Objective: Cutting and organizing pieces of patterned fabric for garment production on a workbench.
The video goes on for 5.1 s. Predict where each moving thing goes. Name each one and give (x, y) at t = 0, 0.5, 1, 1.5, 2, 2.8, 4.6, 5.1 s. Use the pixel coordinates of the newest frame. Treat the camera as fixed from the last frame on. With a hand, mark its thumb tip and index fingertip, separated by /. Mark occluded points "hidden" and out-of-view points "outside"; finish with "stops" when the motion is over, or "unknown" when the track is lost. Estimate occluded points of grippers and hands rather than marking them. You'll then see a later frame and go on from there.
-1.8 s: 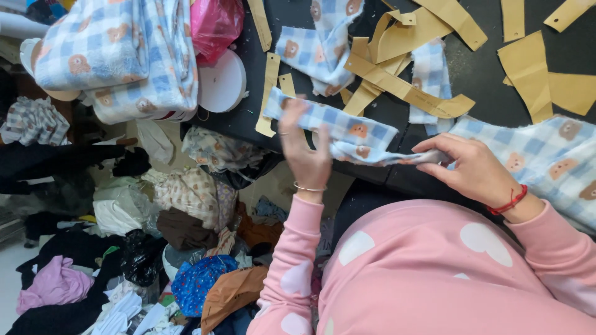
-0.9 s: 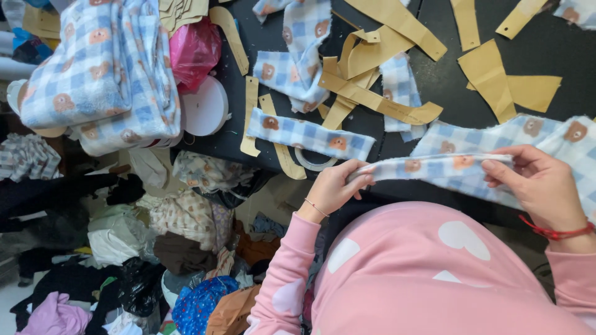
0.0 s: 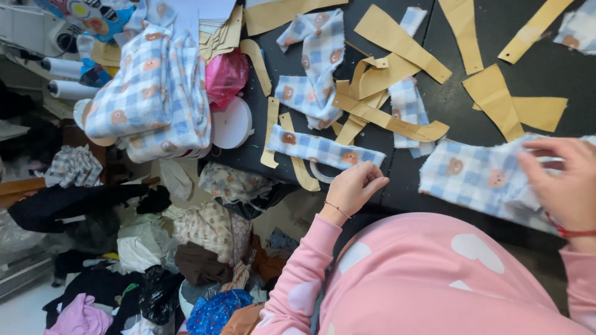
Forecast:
plaid bear-print fabric strip: (531, 194) (565, 204) stops
long narrow plaid fabric strip: (408, 110) (401, 109) (407, 123) (439, 143) (465, 141) outside hidden hidden
long tapered cardboard pattern: (289, 11) (289, 11) (289, 11) (289, 11) (289, 11) (289, 11) (289, 11) (302, 3)
left hand: (387, 183)/(377, 181) (400, 183)/(395, 179) (370, 126)/(413, 117) (374, 121)/(376, 101) (371, 130)/(370, 111) (470, 179)/(471, 171) (413, 155)/(412, 143) (329, 4)/outside
right hand: (519, 159)/(525, 153) (399, 119)/(417, 111) (432, 139)/(429, 118) (509, 159)/(508, 144) (574, 140)/(583, 124) outside unknown

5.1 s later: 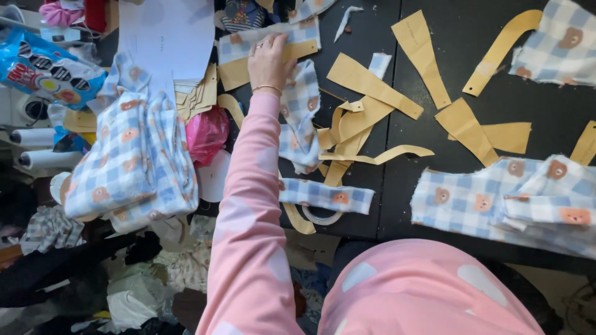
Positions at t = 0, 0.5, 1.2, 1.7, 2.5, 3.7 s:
plaid bear-print fabric strip: (559, 211) hidden hidden hidden hidden (564, 229)
long narrow plaid fabric strip: hidden (408, 211) (368, 178) (379, 179) stops
large cut plaid fabric panel: (503, 191) (503, 191) (503, 191) (503, 191) (503, 191) (530, 190)
long tapered cardboard pattern: (268, 61) (271, 56) (214, 92) (270, 71) stops
wide plaid fabric strip: (279, 35) (279, 35) (279, 35) (268, 42) (269, 32) hidden
left hand: (293, 59)/(286, 38) (261, 43)/(256, 37) (138, 102)/(137, 108) (220, 44)/(219, 42) (276, 52)/(263, 41) (422, 212)/(408, 201)

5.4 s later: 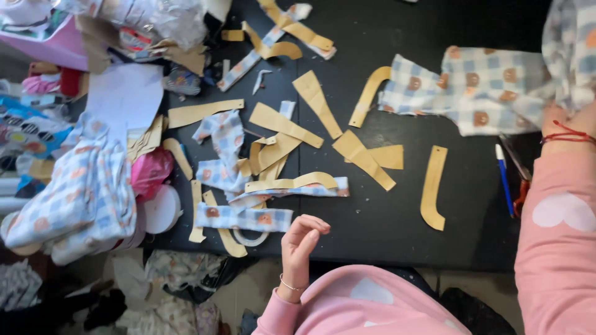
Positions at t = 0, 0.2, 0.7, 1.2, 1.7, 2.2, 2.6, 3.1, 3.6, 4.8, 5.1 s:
folded stack of plaid fabric panels: (61, 191) (61, 191) (61, 191) (69, 190) (83, 157) (340, 208) (386, 216) (413, 221) (457, 220) (369, 210) (354, 208)
left hand: (313, 231)/(318, 229) (305, 235)/(307, 233) (199, 198)/(185, 189) (83, 213)/(61, 200) (62, 208)/(53, 199) (277, 248)/(308, 230) (384, 242)/(404, 222) (395, 237)/(403, 204) (338, 224)/(332, 205) (274, 230)/(271, 226) (208, 216)/(199, 213)

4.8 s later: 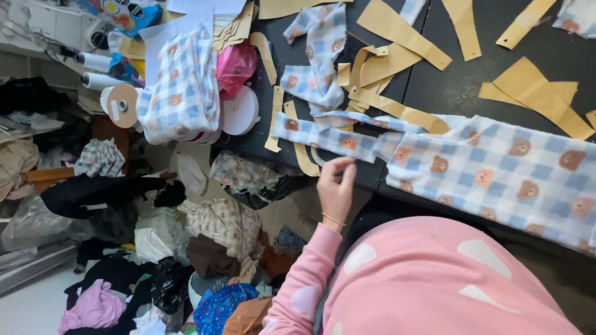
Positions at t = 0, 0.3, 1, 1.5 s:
folded stack of plaid fabric panels: (506, 169) (479, 163) stops
left hand: (352, 166)/(349, 161) (283, 135)/(275, 131) (292, 129)/(274, 122) (293, 131)/(278, 135)

